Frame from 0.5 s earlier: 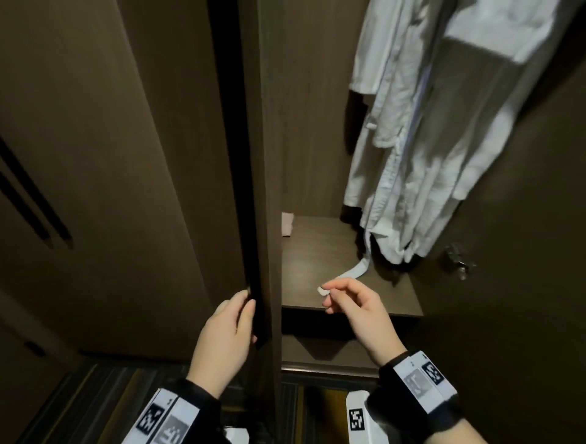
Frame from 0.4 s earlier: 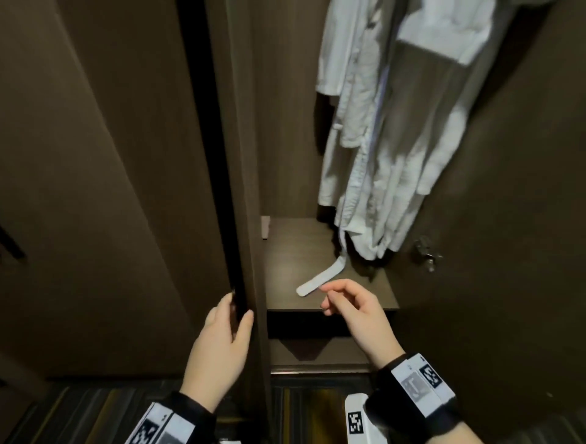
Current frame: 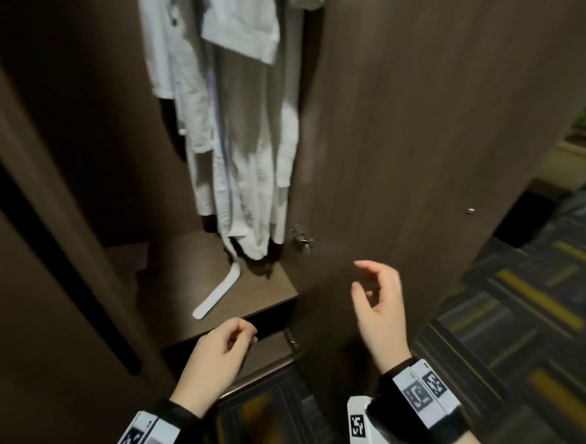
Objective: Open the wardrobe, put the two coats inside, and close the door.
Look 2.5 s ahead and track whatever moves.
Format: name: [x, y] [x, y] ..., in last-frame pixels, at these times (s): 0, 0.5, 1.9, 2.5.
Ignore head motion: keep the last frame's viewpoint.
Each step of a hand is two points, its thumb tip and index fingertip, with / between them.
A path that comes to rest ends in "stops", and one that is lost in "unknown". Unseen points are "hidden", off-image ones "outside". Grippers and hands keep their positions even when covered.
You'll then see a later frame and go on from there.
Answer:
brown wooden wardrobe door: [55, 302] [55, 302] outside outside
brown wooden wardrobe door: [412, 174] [422, 180] [236, 109] [225, 96]
left hand: [251, 327]/[260, 338] [321, 316]/[331, 325] [108, 263]/[102, 243] [130, 227]/[124, 238]
right hand: [354, 282]/[353, 265] [446, 272]/[464, 251] [185, 239]/[195, 248] [165, 218]/[179, 226]

